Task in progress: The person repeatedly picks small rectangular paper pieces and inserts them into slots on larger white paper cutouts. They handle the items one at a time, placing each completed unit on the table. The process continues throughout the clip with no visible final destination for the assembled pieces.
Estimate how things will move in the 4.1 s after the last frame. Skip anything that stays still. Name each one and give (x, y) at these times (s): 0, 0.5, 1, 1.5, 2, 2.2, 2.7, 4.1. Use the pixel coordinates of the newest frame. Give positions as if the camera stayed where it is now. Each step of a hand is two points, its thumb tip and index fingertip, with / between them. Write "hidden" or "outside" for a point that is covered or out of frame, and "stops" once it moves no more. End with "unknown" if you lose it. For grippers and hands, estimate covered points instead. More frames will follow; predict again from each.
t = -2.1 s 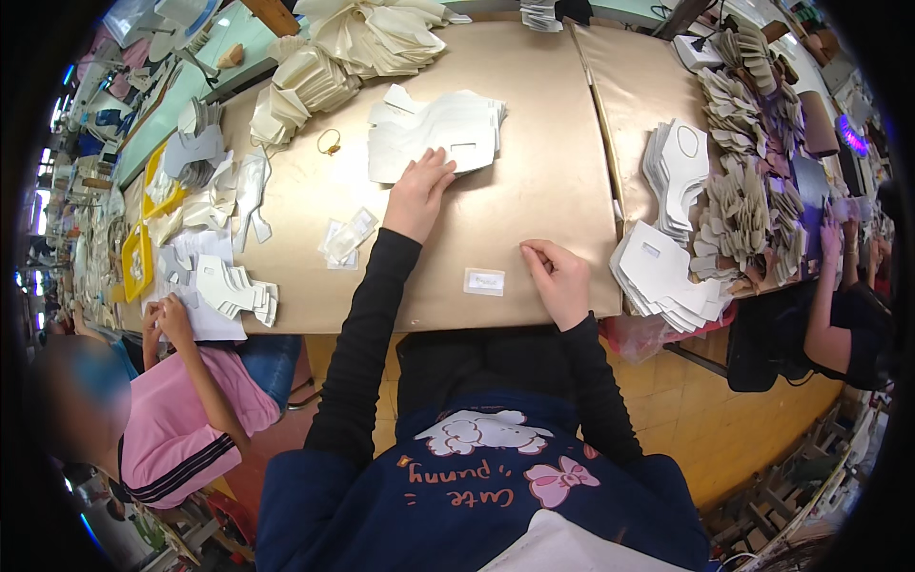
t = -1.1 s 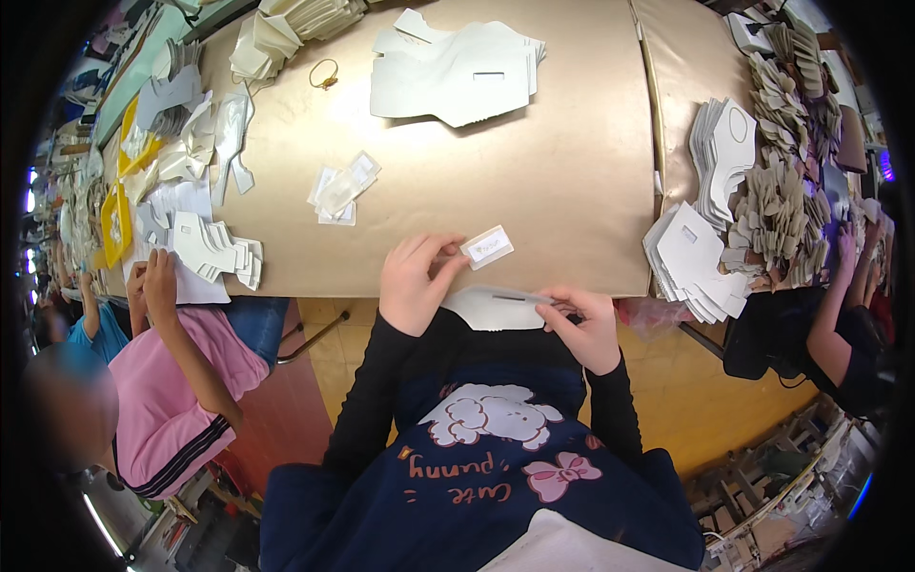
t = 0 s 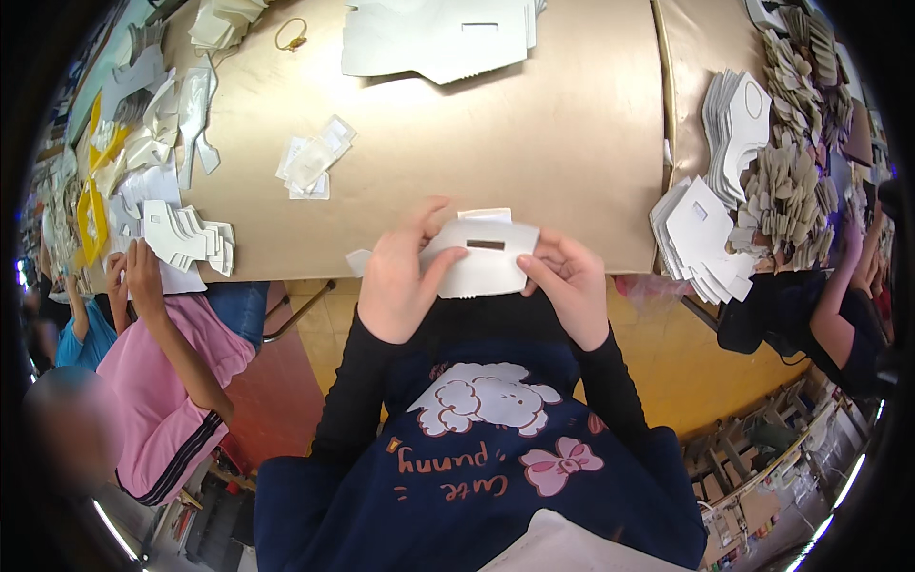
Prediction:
white slotted cutout: (475, 260) (477, 245) stops
left hand: (459, 251)/(444, 201) (461, 241)/(449, 224) (464, 238)/(453, 224) (463, 238)/(454, 225) (465, 235)/(452, 217) (463, 237)/(454, 219) stops
right hand: (522, 258)/(519, 233) (521, 238)/(518, 220) (523, 236)/(519, 216) (523, 236)/(518, 213) (522, 235)/(517, 211) (523, 234)/(518, 211) (524, 234)/(516, 209) (515, 230)/(504, 207)

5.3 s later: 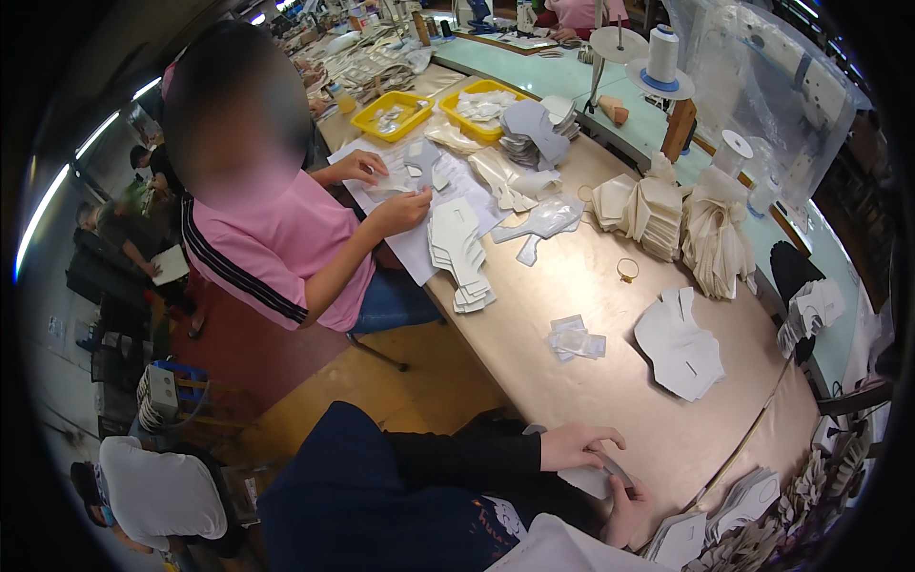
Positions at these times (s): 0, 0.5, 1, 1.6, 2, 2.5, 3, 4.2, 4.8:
white slotted cutout: (595, 473) (607, 476) (610, 483) (616, 469) (663, 535) (670, 533) (678, 530) (681, 542) (681, 542)
small rectangular adhesive label: hidden hidden hidden hidden hidden hidden (556, 327) (605, 395) (635, 465)
left hand: (598, 465)/(619, 448) (610, 468)/(624, 450) (606, 480)/(608, 469) (583, 391)/(601, 375) (565, 326)/(575, 314) (535, 301)/(539, 285) (554, 333)/(553, 318) (587, 386)/(591, 376) (609, 456)/(625, 456)
right hand: (612, 478)/(614, 474) (624, 484)/(628, 481) (626, 493)/(629, 491) (638, 499)/(640, 493) (662, 563)/(672, 561) (664, 556)/(673, 552) (691, 540)/(708, 529) (591, 433)/(600, 423) (624, 472)/(622, 468)

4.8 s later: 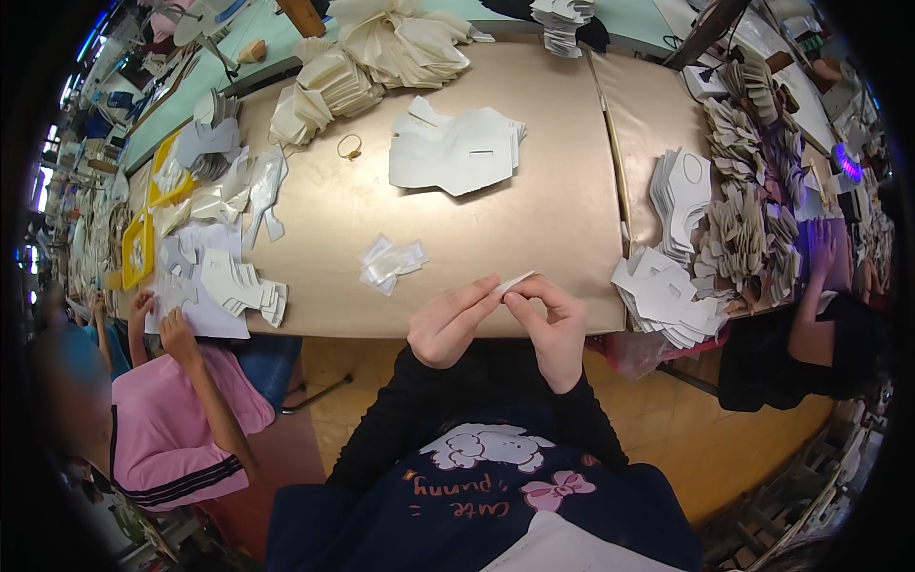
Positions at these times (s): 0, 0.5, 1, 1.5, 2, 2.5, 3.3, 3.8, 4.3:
small rectangular adhesive label: (512, 283) (515, 280) (517, 283) (520, 287) (504, 294) (527, 281) (525, 290) (511, 295) (533, 312)
left hand: (482, 300)/(490, 287) (497, 302)/(501, 283) (497, 301)/(501, 289) (500, 308)/(506, 296) (484, 293)/(490, 284) (506, 305)/(515, 285) (504, 310)/(510, 296) (493, 302)/(495, 298) (512, 317)/(512, 313)
right hand: (509, 299)/(505, 297) (519, 289)/(518, 291) (515, 298)/(516, 299) (520, 302)/(516, 306) (514, 302)/(517, 299) (520, 299)/(524, 297) (518, 305)/(516, 310) (517, 305)/(518, 310) (555, 314)/(563, 319)

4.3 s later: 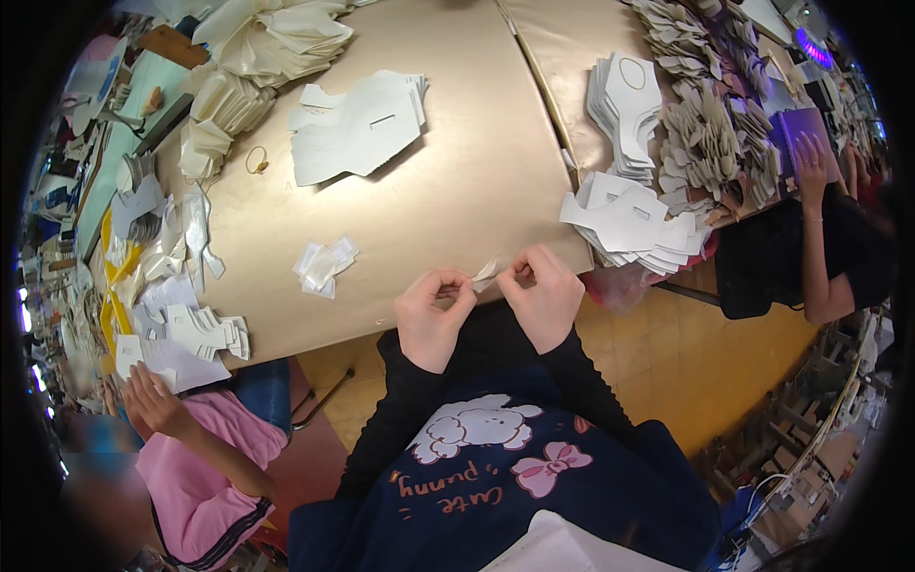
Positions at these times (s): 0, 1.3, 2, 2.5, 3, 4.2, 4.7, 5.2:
small rectangular adhesive label: (486, 273) (472, 271) (474, 286) (474, 299) (454, 273) (454, 262) (456, 261) (461, 247)
left hand: (464, 285)/(463, 281) (446, 277)/(430, 259) (448, 285)/(444, 269) (453, 289)/(451, 285) (428, 274)/(428, 264) (440, 268)/(408, 236) (436, 270)/(408, 234) (462, 294)/(452, 257)
right hand: (511, 270)/(521, 273) (732, 273)/(737, 261) (472, 277)/(466, 268) (484, 281)/(478, 276) (466, 272)/(458, 268) (467, 256)/(469, 260) (466, 254)/(471, 260) (476, 261)/(467, 226)

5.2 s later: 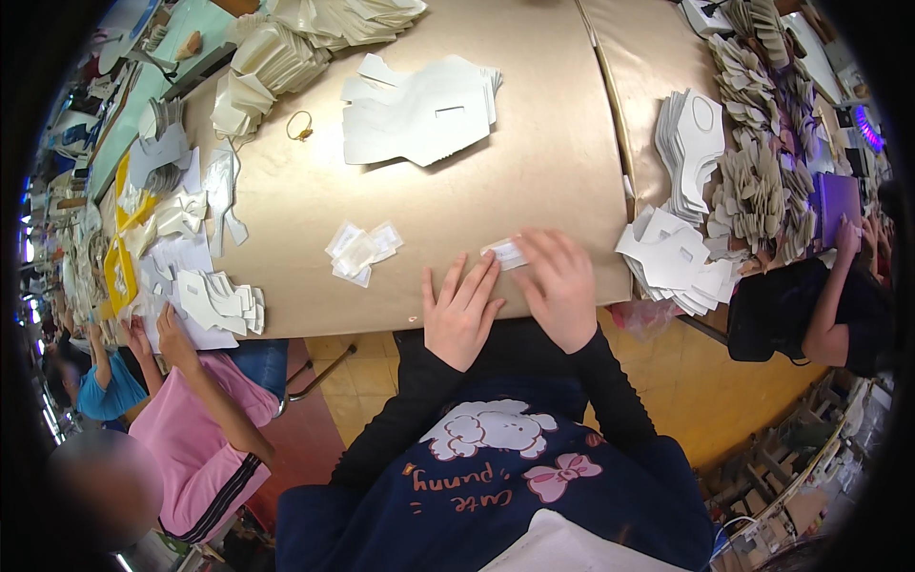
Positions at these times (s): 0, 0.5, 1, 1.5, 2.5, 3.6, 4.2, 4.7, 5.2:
small rectangular adhesive label: (506, 253) (506, 253) (502, 250) (472, 225) (472, 237) (506, 256) (506, 253) (517, 276) (512, 287)
left hand: (498, 299)/(496, 262) (490, 293)/(490, 262) (483, 280)/(485, 256) (462, 258)/(464, 237) (459, 266)/(461, 246) (483, 282)/(487, 275) (490, 263)/(480, 248) (487, 279)/(492, 271) (479, 282)/(476, 283)
right hand: (519, 270)/(518, 234) (524, 264)/(523, 232) (520, 260)/(520, 237) (350, 383)/(362, 361) (361, 391)/(377, 372) (531, 264)/(519, 241) (531, 258)/(535, 229) (542, 275)/(533, 281) (536, 291)/(531, 298)

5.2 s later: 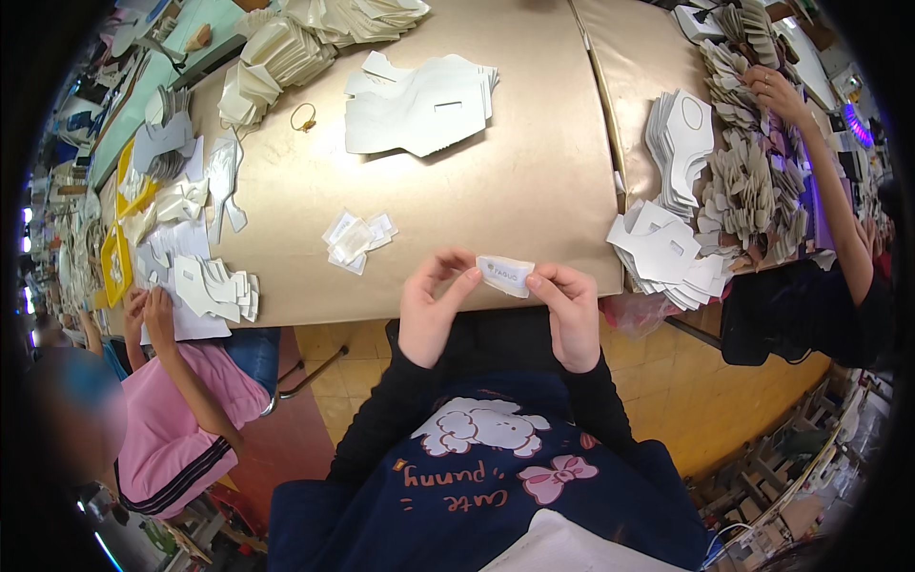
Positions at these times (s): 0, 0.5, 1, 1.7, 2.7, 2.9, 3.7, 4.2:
small rectangular adhesive label: (505, 275) (511, 284) (509, 290) (466, 273) (502, 294) (518, 276) (468, 252) (468, 252)
small white printed label: hidden hidden hidden hidden hidden (345, 250) (486, 278) (463, 288)
left hand: (472, 270)/(469, 271) (505, 299)/(499, 284) (493, 299)/(496, 288) (449, 275)/(448, 272) (366, 246)/(368, 245) (333, 243)/(340, 241) (468, 293)/(458, 273) (463, 289)/(471, 289)
right hand: (529, 279)/(523, 286) (513, 301)/(513, 296) (517, 302)/(524, 302) (481, 285)/(491, 284) (515, 295)/(525, 303) (526, 286)/(537, 286) (496, 283)/(485, 265) (489, 282)/(483, 273)

